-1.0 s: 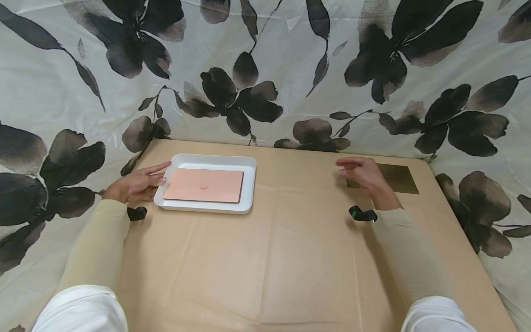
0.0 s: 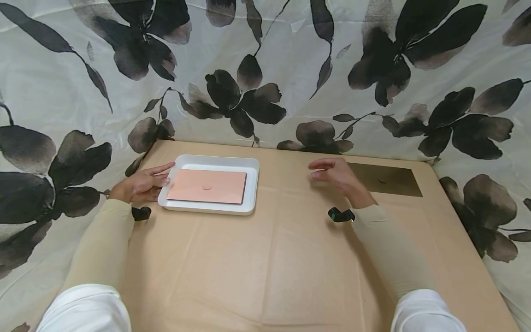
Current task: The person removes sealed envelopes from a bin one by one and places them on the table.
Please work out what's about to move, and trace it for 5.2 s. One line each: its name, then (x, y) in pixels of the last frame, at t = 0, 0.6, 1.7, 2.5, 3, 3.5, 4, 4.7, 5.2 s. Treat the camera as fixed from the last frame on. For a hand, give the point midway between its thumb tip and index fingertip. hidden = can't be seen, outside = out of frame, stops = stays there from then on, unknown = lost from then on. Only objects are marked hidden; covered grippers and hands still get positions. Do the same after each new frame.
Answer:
right hand: (311, 170) (295, 170) (262, 174) (241, 179) (237, 173) (235, 170) (233, 171) (231, 177) (223, 179)

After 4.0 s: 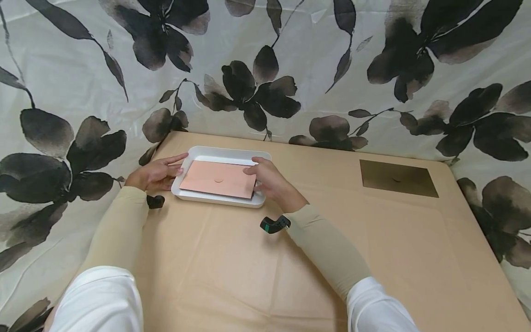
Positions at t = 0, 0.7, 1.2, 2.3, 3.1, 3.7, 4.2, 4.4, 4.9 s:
pink envelope: (218, 179) (217, 174) (216, 173) (220, 169) (236, 164) (255, 162) (266, 160) (267, 160) (274, 158)
right hand: (246, 163) (244, 169) (235, 171) (241, 168) (259, 164) (279, 163) (290, 161) (292, 161) (298, 160)

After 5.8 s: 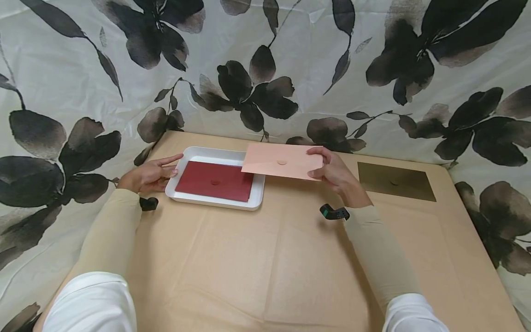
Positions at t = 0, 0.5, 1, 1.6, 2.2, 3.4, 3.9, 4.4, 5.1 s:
pink envelope: (282, 160) (290, 161) (296, 161) (304, 161) (310, 162) (315, 164) stops
right hand: (307, 163) (314, 164) (320, 164) (326, 165) (332, 166) (336, 167) stops

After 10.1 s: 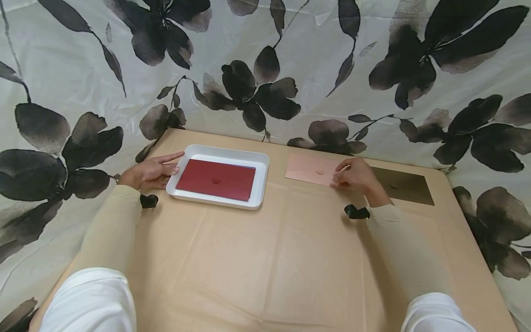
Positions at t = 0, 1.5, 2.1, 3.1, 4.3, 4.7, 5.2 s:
right hand: (334, 176) (291, 175) (267, 175) (246, 165) (239, 172) (239, 175) (250, 174)

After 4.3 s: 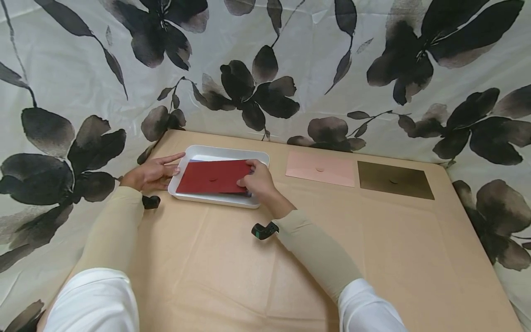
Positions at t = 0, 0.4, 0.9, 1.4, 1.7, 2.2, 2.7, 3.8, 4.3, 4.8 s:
dark red envelope: (213, 177) (214, 178) (223, 177) (235, 175) (243, 175) (252, 177) (260, 178) (282, 181) (298, 184) (315, 187)
right hand: (239, 171) (240, 174) (251, 173) (264, 171) (272, 170) (282, 172) (291, 173) (314, 177) (330, 180) (348, 184)

